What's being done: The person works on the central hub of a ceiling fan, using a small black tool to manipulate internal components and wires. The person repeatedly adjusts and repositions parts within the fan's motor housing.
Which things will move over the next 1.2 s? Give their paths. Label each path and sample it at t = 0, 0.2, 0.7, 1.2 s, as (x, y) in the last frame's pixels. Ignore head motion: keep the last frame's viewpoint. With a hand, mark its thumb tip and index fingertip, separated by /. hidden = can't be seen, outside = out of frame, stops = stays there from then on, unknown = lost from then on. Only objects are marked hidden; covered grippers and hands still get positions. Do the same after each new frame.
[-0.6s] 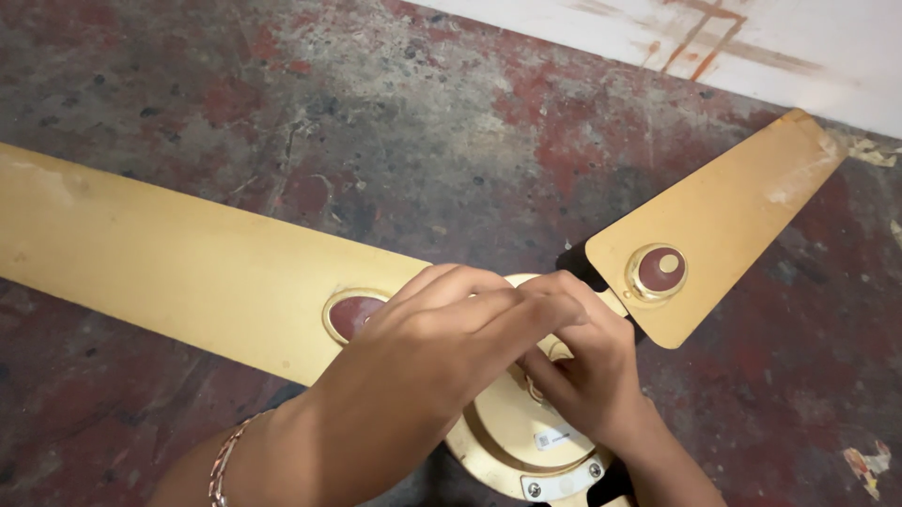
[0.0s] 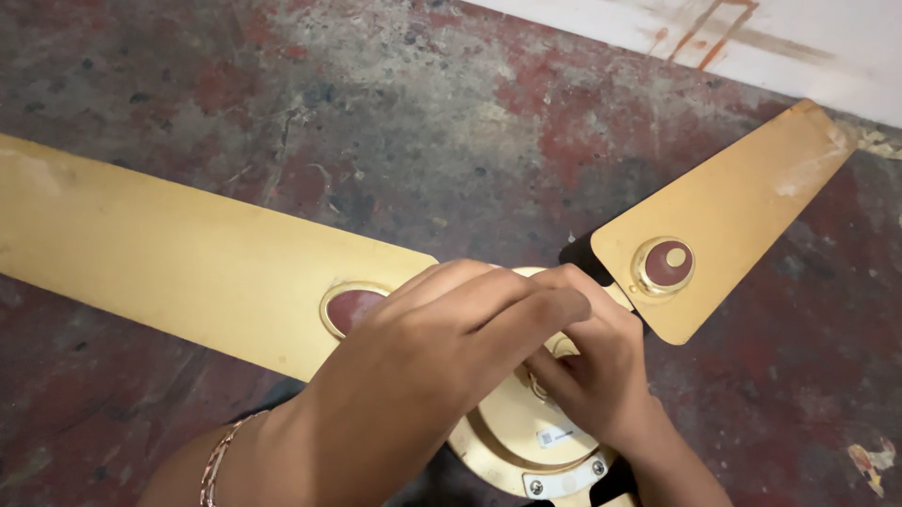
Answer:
left hand: (515, 364)/(567, 309) (560, 373)/(576, 305) (515, 368)/(574, 309) (547, 367)/(542, 317)

